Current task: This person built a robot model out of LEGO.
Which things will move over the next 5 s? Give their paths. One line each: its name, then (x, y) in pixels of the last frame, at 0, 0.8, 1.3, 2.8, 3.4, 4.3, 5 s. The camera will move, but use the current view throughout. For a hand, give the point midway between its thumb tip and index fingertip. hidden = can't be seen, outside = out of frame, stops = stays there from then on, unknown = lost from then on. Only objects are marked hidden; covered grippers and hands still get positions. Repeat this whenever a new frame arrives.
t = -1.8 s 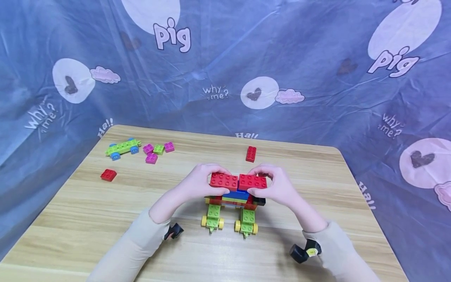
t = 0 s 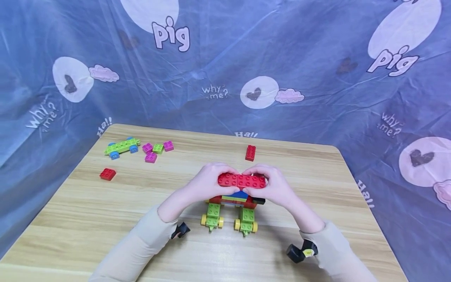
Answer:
left hand: (244, 183) (243, 184) (243, 185) (243, 185) (240, 184) (234, 184) (234, 183)
right hand: (247, 184) (246, 185) (246, 186) (246, 185) (246, 185) (265, 166) (263, 147)

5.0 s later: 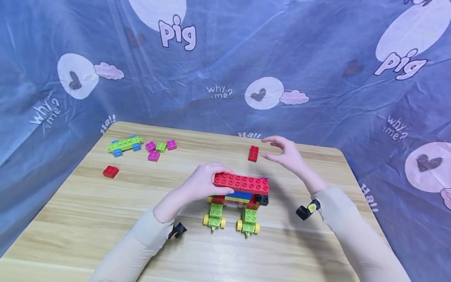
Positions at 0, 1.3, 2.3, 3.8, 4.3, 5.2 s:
red 2x4 LEGO brick: (254, 154) (254, 154) (254, 153) (256, 156) (257, 156) (257, 145)
right hand: (267, 148) (262, 149) (259, 154) (259, 156) (260, 158) (261, 147)

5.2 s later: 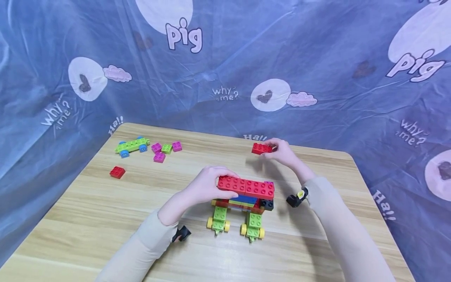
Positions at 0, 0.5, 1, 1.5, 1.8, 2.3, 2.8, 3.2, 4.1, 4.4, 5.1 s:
red 2x4 LEGO brick: (262, 148) (258, 146) (253, 163) (251, 176) (248, 180) stops
left hand: (243, 188) (244, 188) (242, 185) (241, 177) (242, 179) stops
right hand: (267, 150) (262, 148) (256, 164) (252, 179) (249, 183) (249, 184) (256, 183) stops

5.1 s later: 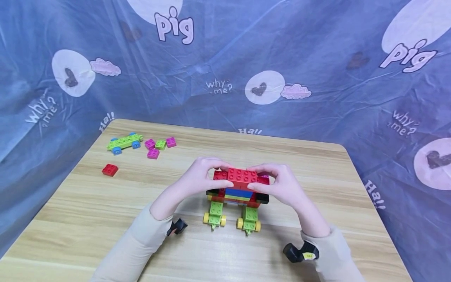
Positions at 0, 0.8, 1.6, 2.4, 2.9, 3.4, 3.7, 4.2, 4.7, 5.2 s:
left hand: (237, 177) (237, 177) (237, 177) (234, 174) (206, 160) (163, 145) (152, 144) (150, 148) (153, 152) (155, 154)
right hand: (252, 179) (252, 180) (252, 179) (244, 178) stops

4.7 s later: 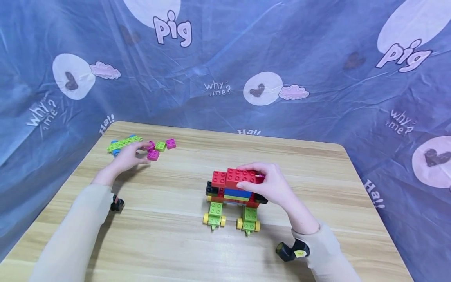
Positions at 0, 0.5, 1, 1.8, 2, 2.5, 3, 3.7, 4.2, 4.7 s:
pink 2x2 LEGO brick: (153, 156) (153, 156) (153, 156) (154, 157) (154, 157) (154, 158) (155, 158) (160, 151) (171, 147) (194, 154)
left hand: (152, 153) (155, 156) (156, 155) (157, 157) (157, 158) (159, 159) (160, 158) (166, 152) (178, 147) (202, 155)

